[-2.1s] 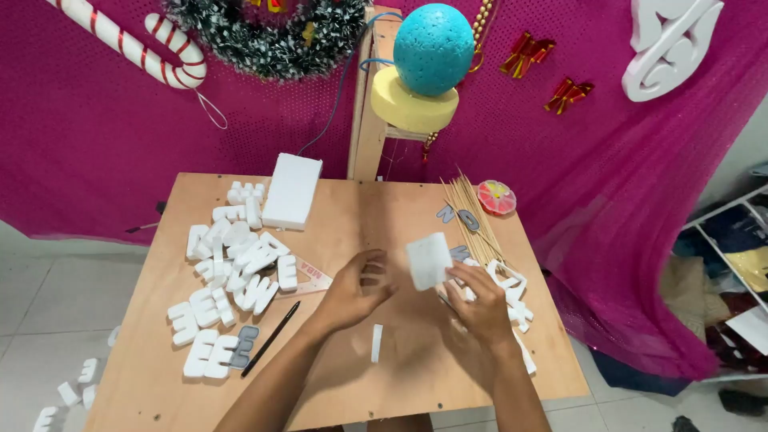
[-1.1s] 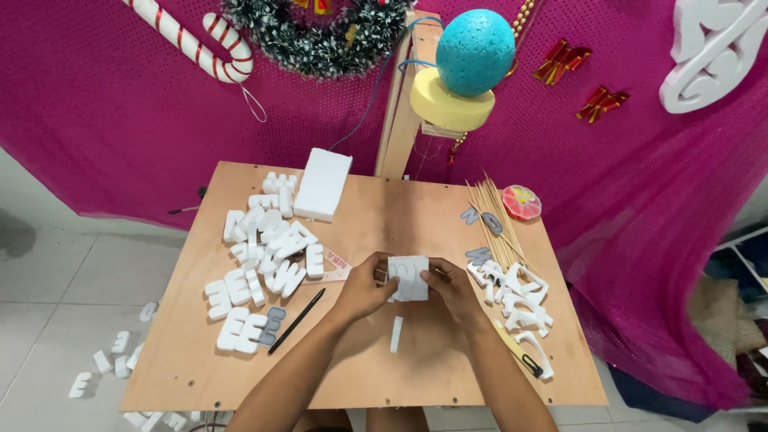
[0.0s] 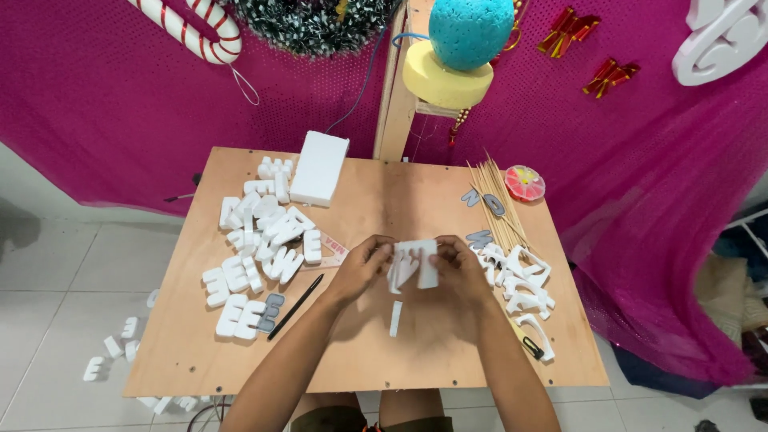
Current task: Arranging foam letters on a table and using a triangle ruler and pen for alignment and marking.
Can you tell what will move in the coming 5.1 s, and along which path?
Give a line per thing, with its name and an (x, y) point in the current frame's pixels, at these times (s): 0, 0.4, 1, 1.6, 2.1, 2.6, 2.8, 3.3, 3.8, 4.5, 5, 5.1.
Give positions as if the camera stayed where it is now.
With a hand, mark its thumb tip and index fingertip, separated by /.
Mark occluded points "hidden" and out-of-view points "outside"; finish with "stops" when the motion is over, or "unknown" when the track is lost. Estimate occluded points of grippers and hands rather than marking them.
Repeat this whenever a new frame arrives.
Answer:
white foam letter W: (403, 270) (402, 270) (405, 268) (416, 215) (410, 207) (407, 214) (406, 216) (407, 221) stops
white foam block with letter cutout: (422, 259) (498, 253) (511, 263) stops
left hand: (390, 246)/(398, 243) (402, 283)/(394, 258) (383, 269)/(386, 257) (362, 256)/(367, 245) (366, 218)/(374, 208) (363, 220)/(377, 213) (367, 221)/(378, 212) (370, 221)/(380, 216) stops
right hand: (430, 260)/(434, 242) (501, 252)/(515, 240) (391, 291)/(411, 256) (416, 231)/(419, 214) (421, 220)/(417, 208) (411, 229)/(407, 210) (407, 228)/(408, 211) (404, 232)/(408, 210) stops

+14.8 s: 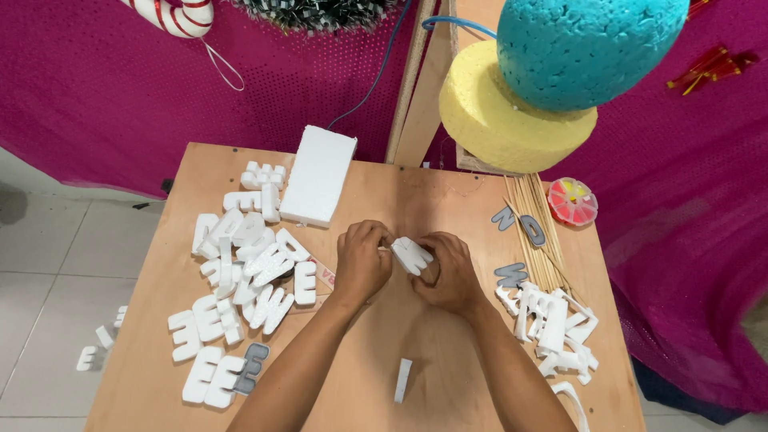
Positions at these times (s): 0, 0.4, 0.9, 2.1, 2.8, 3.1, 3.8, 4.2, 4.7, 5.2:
white foam letter W: (412, 254) (413, 256) (413, 256) (416, 260) (416, 261) (417, 261) (417, 264) (418, 265) (416, 269) (448, 314)
right hand: (410, 277)/(419, 241) (412, 279)/(419, 241) (415, 281)/(419, 242) (416, 281)/(422, 256) (417, 283)/(423, 258) (420, 284)/(424, 258) (422, 286)/(423, 260) (423, 287)/(424, 261) (423, 294)/(422, 265) (480, 319)/(450, 310)

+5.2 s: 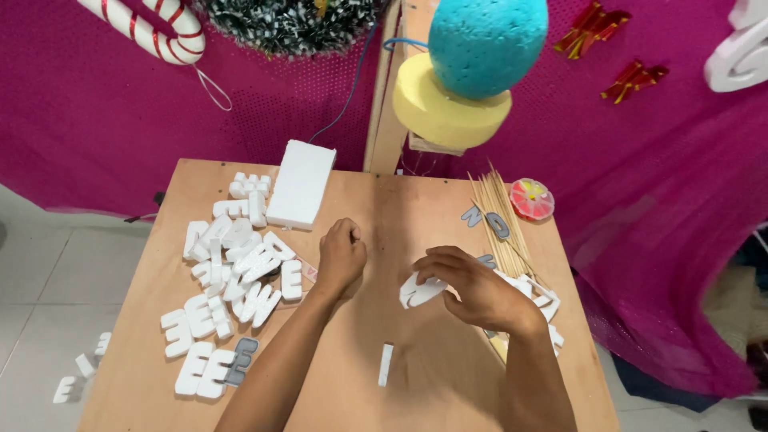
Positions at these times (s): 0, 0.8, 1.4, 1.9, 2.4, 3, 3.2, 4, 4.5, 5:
white foam letter W: (421, 290) (419, 302) (408, 312) (370, 279) (368, 281) (387, 287) (381, 283) (382, 270) (382, 266) (382, 262)
tiny white foam scrap: hidden (406, 321) (432, 341) (432, 341) (455, 314) (467, 306) stops
left hand: (356, 245)/(356, 240) (404, 320)/(395, 304) (390, 305)/(401, 289) (373, 293)/(366, 277) (373, 294)/(362, 275) (382, 302)/(368, 272) (377, 300)/(361, 265) (380, 297)/(374, 254) (377, 292)/(375, 250) (377, 288)/(374, 248)
right hand: (449, 293)/(422, 286) (458, 310)/(420, 306) (440, 309)/(414, 321) (432, 326)/(424, 304) (455, 329)/(445, 319) (388, 313)/(402, 271) (383, 307)/(397, 274) (398, 286)/(394, 261) (393, 287)/(392, 259) (393, 281)/(391, 255)

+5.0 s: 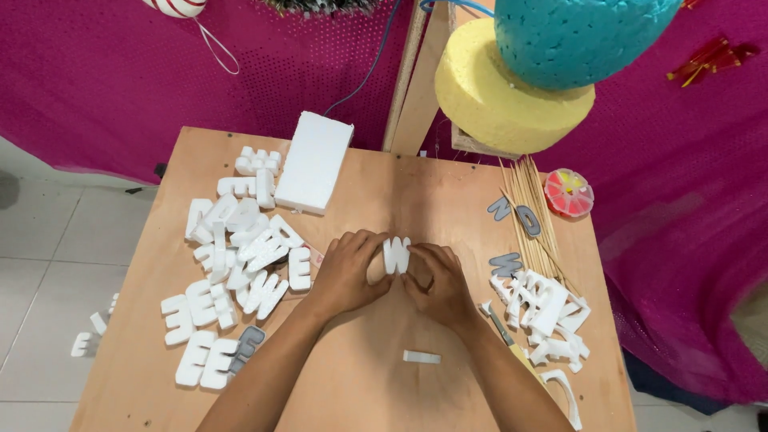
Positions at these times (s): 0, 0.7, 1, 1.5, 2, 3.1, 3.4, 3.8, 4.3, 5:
white foam letter W: (396, 254) (397, 252) (397, 250) (397, 249) (397, 247) (397, 244) stops
left hand: (389, 283)/(388, 238) (385, 280)/(387, 245) (385, 278)/(387, 245) (384, 274)/(387, 242) (384, 273)/(388, 241) (384, 269)/(386, 240) (384, 268)/(386, 240) stops
right hand: (407, 276)/(406, 248) (405, 272)/(407, 245) (404, 271)/(407, 244) (406, 268)/(407, 241) (405, 267)/(408, 240) (404, 263)/(408, 237) stops

